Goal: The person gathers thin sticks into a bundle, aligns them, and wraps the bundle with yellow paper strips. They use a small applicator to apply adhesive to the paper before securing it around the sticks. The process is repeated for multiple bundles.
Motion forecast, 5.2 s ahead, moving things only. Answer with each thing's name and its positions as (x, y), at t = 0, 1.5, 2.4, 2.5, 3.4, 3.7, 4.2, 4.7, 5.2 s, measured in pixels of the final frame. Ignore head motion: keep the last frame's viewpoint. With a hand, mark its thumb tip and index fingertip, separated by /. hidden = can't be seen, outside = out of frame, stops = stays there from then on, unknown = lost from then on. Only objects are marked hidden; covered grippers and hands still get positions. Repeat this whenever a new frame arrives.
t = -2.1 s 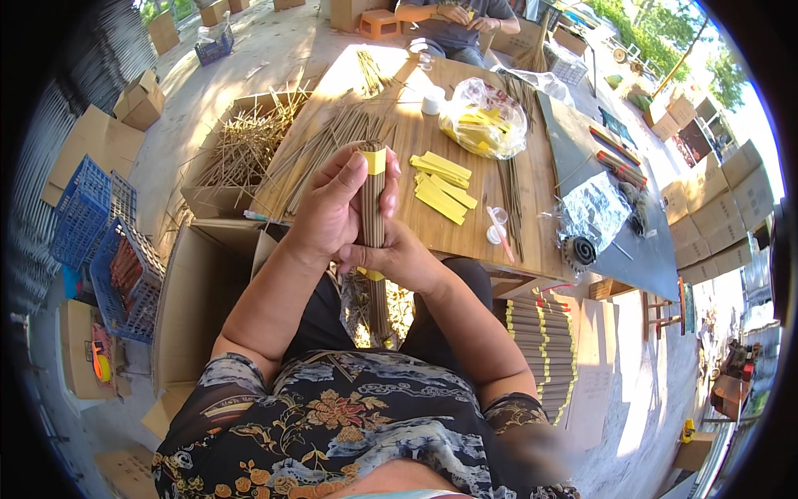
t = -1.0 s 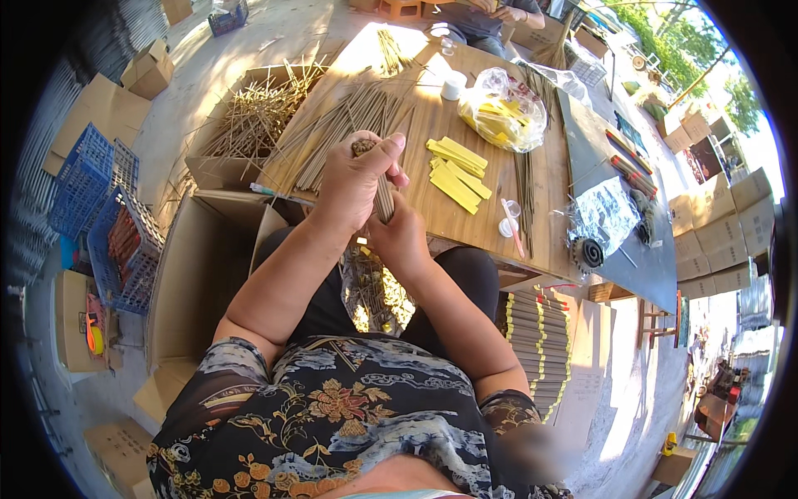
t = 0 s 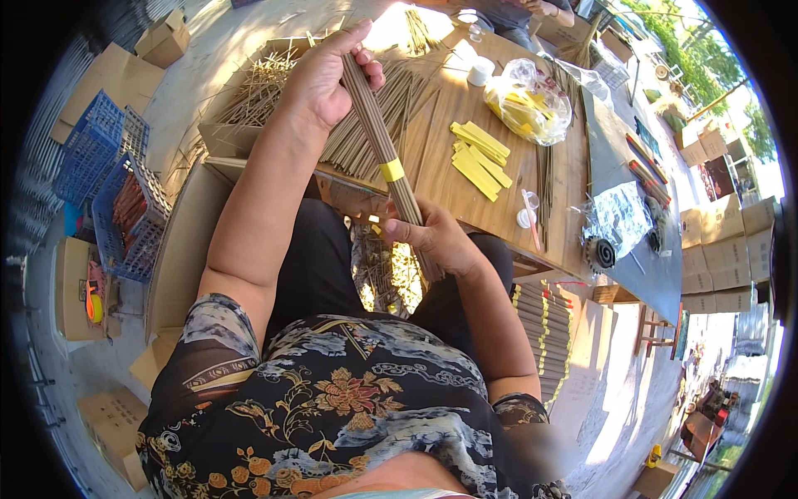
bundle of thin sticks with yellow bands: (393, 172) (382, 146) (418, 169) (421, 169) (392, 195) (389, 200) (392, 193) (381, 202) (394, 196)
left hand: (364, 23)/(362, 44) (398, 116)/(394, 128) (401, 172)/(411, 153) (404, 170)/(418, 144) (362, 49)/(365, 61) (350, 43)/(354, 57) (374, 73)/(379, 83) (341, 45)/(359, 65) (404, 85)/(411, 99)
right hand: (390, 224)/(387, 210) (390, 202)/(406, 203) (433, 183)/(439, 163) (433, 183)/(440, 168) (374, 207)/(382, 214) (373, 208)/(381, 211) (377, 202)/(387, 203) (362, 208)/(371, 211) (358, 206)/(362, 190)

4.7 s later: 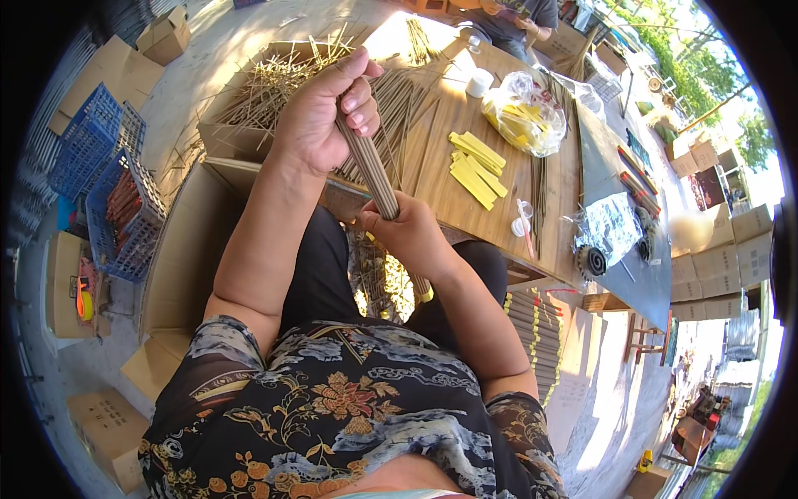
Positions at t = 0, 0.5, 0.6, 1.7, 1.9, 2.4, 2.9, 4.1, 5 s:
bundle of thin sticks with yellow bands: (388, 207) (402, 201) (398, 200) (405, 191) (397, 190) (403, 202) (402, 193) (433, 113) (345, 316)
left hand: (359, 52)/(375, 72) (420, 95)/(425, 109) (423, 96)/(422, 102) (435, 159)/(398, 116) (428, 127)/(411, 118) (426, 104)/(426, 111) (383, 66)/(404, 68) (463, 145)/(449, 115) (428, 294)/(416, 292)
right hand: (366, 213)/(374, 216) (365, 210)/(368, 195) (366, 200)/(364, 191) (376, 183)/(380, 165) (373, 186)/(389, 151) (369, 197)/(371, 191) (374, 191)/(389, 178) (452, 189)/(479, 142) (422, 265)/(413, 243)

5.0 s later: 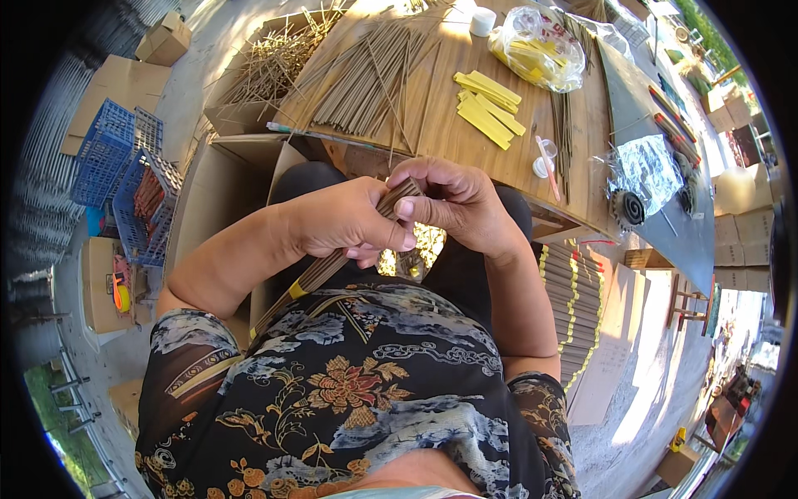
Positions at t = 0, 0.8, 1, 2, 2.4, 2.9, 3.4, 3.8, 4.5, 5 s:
bundle of thin sticks with yellow bands: (322, 268) (329, 246) (320, 216) (305, 230) (297, 253) (298, 250) (298, 247) (298, 243) (302, 247) (323, 253)
yellow paper strip: hidden hidden hidden (435, 149) (379, 184) (370, 179) (367, 177) (367, 171) (374, 174) (370, 160)
left hand: (414, 239)/(404, 238) (393, 168)/(400, 210) (382, 146)/(384, 178) (375, 151)/(380, 178) (360, 172)/(378, 182) unknown
right hand: (402, 206)/(393, 183) (405, 196)/(397, 164) (446, 131)/(444, 121) (438, 148)/(430, 140) (379, 182)/(379, 185) (377, 184)/(379, 191) (369, 177)/(376, 192) (370, 178)/(383, 192) (378, 186)/(389, 198) (394, 194)/(395, 199)

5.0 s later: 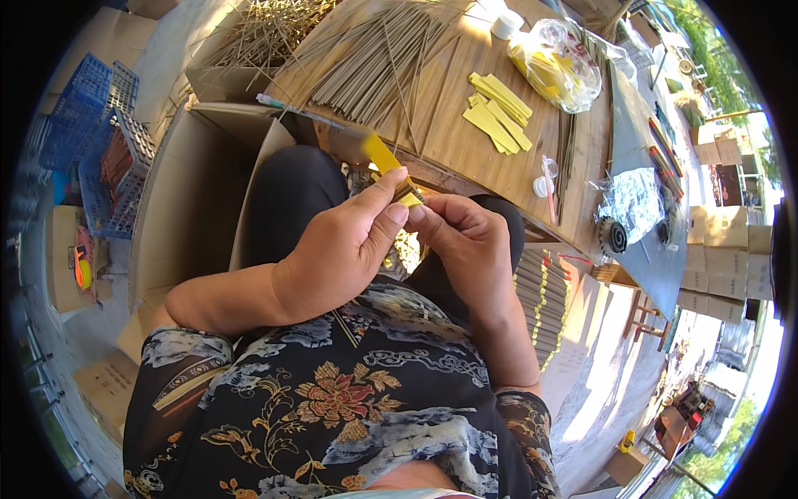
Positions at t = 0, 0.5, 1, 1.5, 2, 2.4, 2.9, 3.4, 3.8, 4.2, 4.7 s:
bundle of thin sticks with yellow bands: (327, 271) (341, 279) (346, 282) (341, 280) (340, 279) (335, 274) (343, 284) (346, 281) (355, 293) (356, 299) (366, 300)
yellow paper strip: (389, 168) (427, 233) (424, 229) (426, 233) (424, 234) (418, 208) (404, 195) (416, 222) (423, 267) (424, 284) (429, 301)
left hand: (396, 213)/(401, 175) (415, 243)/(434, 201) (426, 247)/(422, 199) (418, 231)/(412, 183) (417, 226)/(411, 184) (412, 218)/(393, 163) (418, 229)/(398, 156) (424, 244)/(415, 181) (432, 273)/(436, 223) (421, 283)/(442, 229) (434, 264)/(458, 258)
right hand: (414, 213)/(410, 214) (430, 250)/(417, 241) (435, 270)/(420, 244) (424, 257)/(435, 224) (423, 254)/(443, 266) (428, 221)/(448, 227) (431, 241)/(419, 218) (435, 264)/(424, 235) (440, 283)/(435, 266) (441, 279)/(436, 269) (443, 295)/(436, 285)

